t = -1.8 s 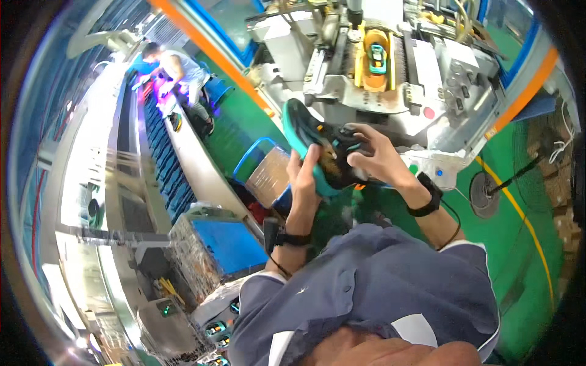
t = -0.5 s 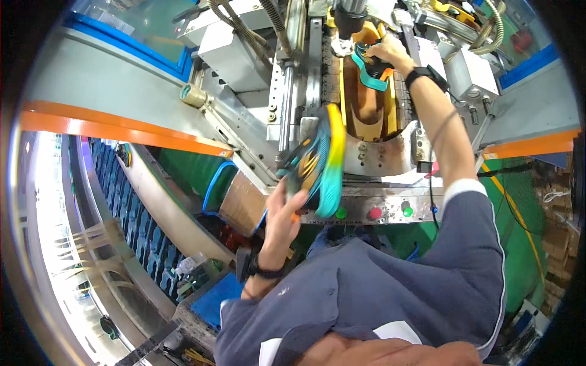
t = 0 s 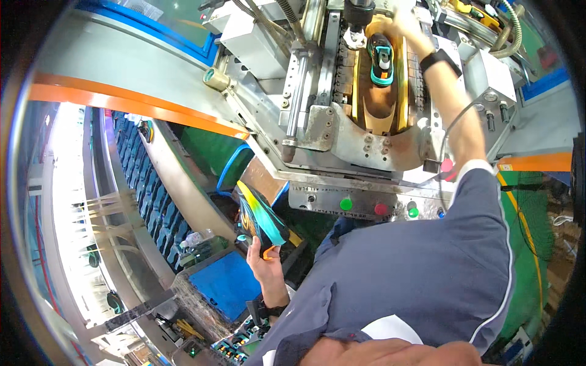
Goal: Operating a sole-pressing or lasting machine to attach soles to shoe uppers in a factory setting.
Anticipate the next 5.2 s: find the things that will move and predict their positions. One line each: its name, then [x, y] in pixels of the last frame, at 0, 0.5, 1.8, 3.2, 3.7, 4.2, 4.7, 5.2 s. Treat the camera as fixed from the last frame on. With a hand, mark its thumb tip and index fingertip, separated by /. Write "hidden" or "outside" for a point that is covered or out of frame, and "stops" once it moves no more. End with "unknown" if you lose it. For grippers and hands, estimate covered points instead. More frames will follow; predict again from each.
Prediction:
black sneaker with teal and yellow sole: [381, 59] [381, 59] [381, 59] [381, 59] [381, 59] [381, 59] [381, 59] [377, 46]
black sneaker with teal and yellow sole: [259, 218] [272, 221] [289, 305] [253, 358] [262, 363] stops
black sneaker with teal and yellow sole: hidden hidden hidden hidden outside [221, 324] [440, 180] [493, 136]
left hand: [253, 239]/[257, 234] [267, 243]/[269, 234] [304, 291]/[305, 287] [259, 341]/[259, 345] [252, 350]/[254, 343] [220, 337]/[227, 315] [398, 172]/[377, 136] [387, 60]/[365, 48]
right hand: [384, 16]/[392, 9] outside [328, 180]/[328, 176] [160, 359]/[154, 353] outside [234, 336]/[196, 325] [439, 184]/[451, 156] [501, 148]/[513, 135]

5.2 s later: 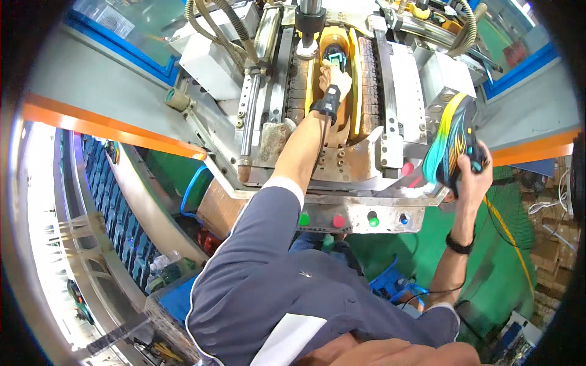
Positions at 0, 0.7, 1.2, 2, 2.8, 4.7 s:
black sneaker with teal and yellow sole: [335, 60] [214, 216] [223, 249] [239, 252] [266, 329] outside
black sneaker with teal and yellow sole: [453, 142] [330, 75] [340, 73] stops
left hand: [345, 74]/[323, 62] [212, 246]/[207, 229] [224, 269]/[222, 261] [246, 275]/[241, 266] [272, 338]/[271, 334] [251, 353]/[247, 355]
right hand: [463, 153]/[476, 139] [329, 57]/[339, 52] outside [352, 16]/[351, 16] [289, 189]/[288, 183] unknown

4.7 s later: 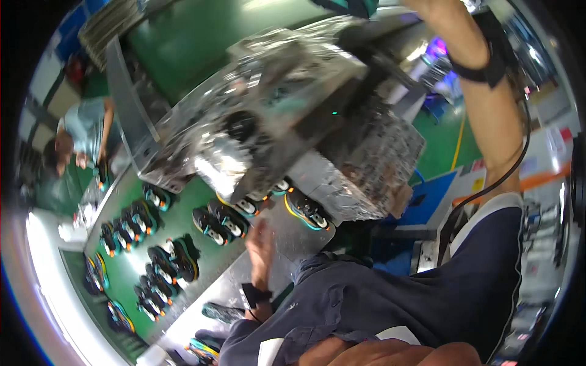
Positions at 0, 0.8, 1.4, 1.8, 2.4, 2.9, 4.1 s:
black sneaker with teal and yellow sole: [488, 279] [488, 279] [486, 275] [487, 277] [470, 227] [461, 235] [444, 263]
black sneaker with teal and yellow sole: [348, 6] [498, 280] [481, 332] [498, 307] [484, 274] stops
left hand: [274, 235]/[262, 225] [488, 279]/[491, 265] [484, 279]/[483, 267] [488, 276]/[487, 275] [463, 228]/[459, 220] [454, 233]/[451, 232] [439, 268]/[434, 261]
right hand: outside [489, 287]/[495, 277] [475, 338]/[476, 341] [497, 309]/[497, 313] [485, 270]/[487, 276] [545, 257]/[546, 260] [428, 262]/[428, 260]

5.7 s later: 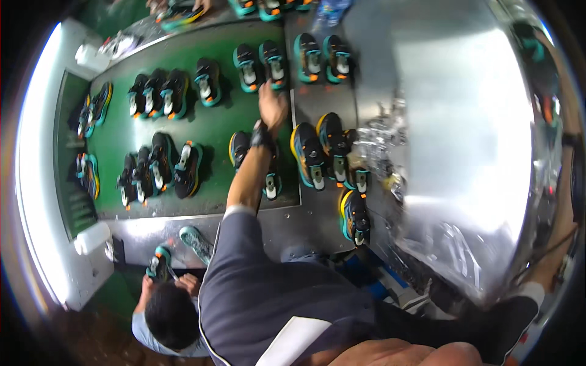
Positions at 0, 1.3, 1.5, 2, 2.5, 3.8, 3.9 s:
black sneaker with teal and yellow sole: [373, 359] [373, 359] [373, 359] [375, 358] [388, 358] [402, 327] [401, 328]
left hand: [293, 88]/[286, 73] outside outside [369, 357]/[380, 354] [391, 359]/[394, 352] [401, 334]/[401, 328] [401, 334]/[401, 328]

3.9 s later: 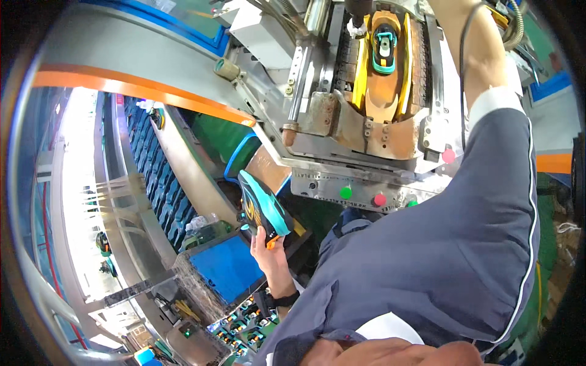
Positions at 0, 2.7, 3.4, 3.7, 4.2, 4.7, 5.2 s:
black sneaker with teal and yellow sole: [264, 207] [284, 326] stops
black sneaker with teal and yellow sole: [384, 48] [384, 48] [384, 48] [384, 48] [384, 48] [383, 53] [258, 165]
black sneaker with teal and yellow sole: hidden hidden [183, 330] [253, 278] [463, 154] [479, 83] [387, 54]
left hand: [258, 229]/[259, 222] [283, 318]/[285, 326] [214, 312]/[202, 290] [261, 260]/[258, 236] [386, 74]/[369, 65] [384, 53]/[381, 53] [259, 198]/[255, 181]

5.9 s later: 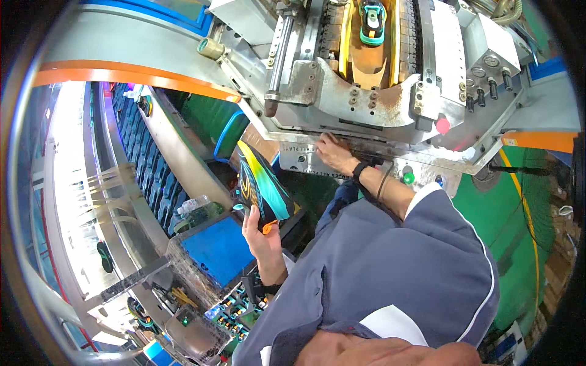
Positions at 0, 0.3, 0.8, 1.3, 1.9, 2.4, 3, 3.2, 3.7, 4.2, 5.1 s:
black sneaker with teal and yellow sole: [262, 186] [260, 195] [262, 260] [267, 312] [257, 322] [245, 326] hidden hidden hidden hidden hidden
black sneaker with teal and yellow sole: [372, 22] [372, 22] [372, 22] [372, 22] [372, 22] [372, 22] [372, 22] [372, 22] [372, 22] [369, 11] [239, 196]
black sneaker with teal and yellow sole: hidden hidden hidden hidden [153, 317] [161, 329] [152, 327] [173, 270] [402, 101] [489, 111] [367, 20]
left hand: [252, 207]/[255, 199] [256, 215]/[258, 208] [279, 246]/[278, 240] [276, 302]/[278, 299] [258, 315]/[264, 317] [258, 310]/[257, 313] [189, 321]/[172, 311] [184, 293]/[173, 272] [355, 102]/[342, 81] [378, 23]/[358, 14] [248, 214]/[242, 204]
right hand: [319, 151]/[319, 146] [318, 152]/[317, 145] [327, 146]/[323, 138] [181, 207]/[177, 205] [151, 332]/[140, 317] [166, 348]/[158, 344] [171, 332]/[142, 343] [171, 310]/[139, 298] [419, 124]/[429, 94] [499, 115]/[512, 104] [361, 19]/[370, 6]

